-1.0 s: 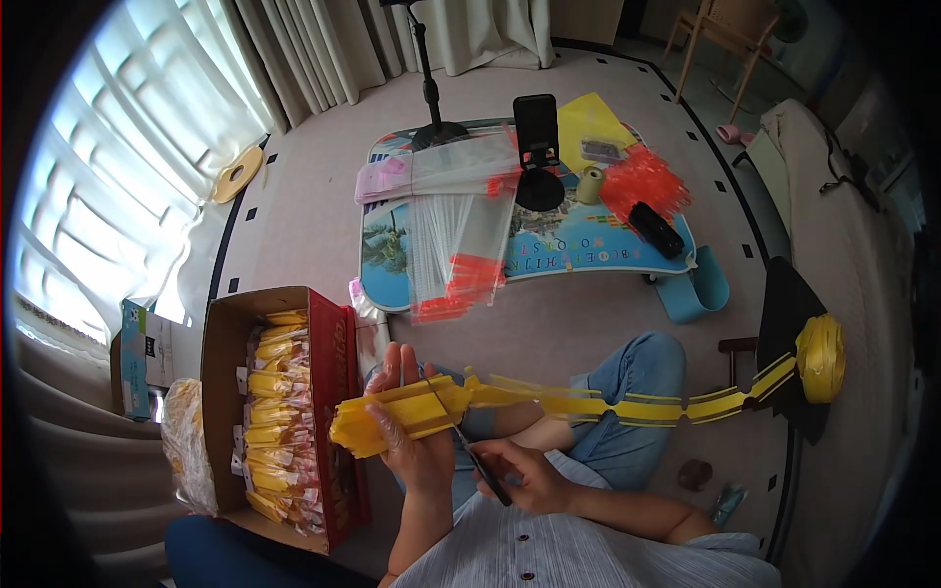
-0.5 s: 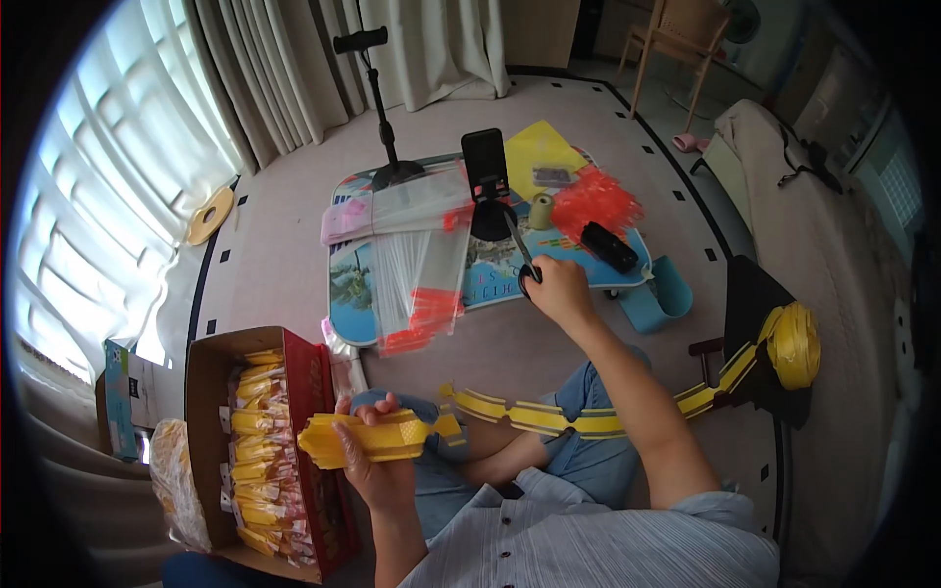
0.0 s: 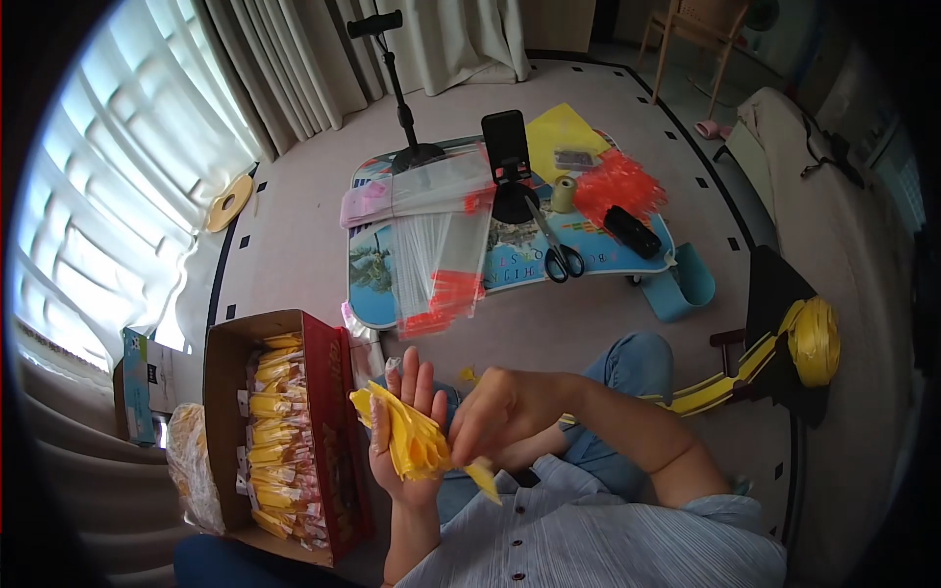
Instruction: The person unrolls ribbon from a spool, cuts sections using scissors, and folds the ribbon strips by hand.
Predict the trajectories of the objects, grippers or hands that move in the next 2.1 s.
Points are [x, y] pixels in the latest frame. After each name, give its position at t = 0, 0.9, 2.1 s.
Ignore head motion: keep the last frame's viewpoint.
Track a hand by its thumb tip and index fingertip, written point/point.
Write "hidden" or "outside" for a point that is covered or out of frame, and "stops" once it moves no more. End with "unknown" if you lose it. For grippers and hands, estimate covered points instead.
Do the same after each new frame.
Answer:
folded yellow ribbon bundle: [403, 434] [383, 446] [445, 381]
left hand: [371, 404]/[385, 366] [352, 438]/[365, 407] [386, 345]/[434, 357]
right hand: [482, 461]/[461, 461] [437, 439]/[430, 403] [447, 374]/[454, 359]

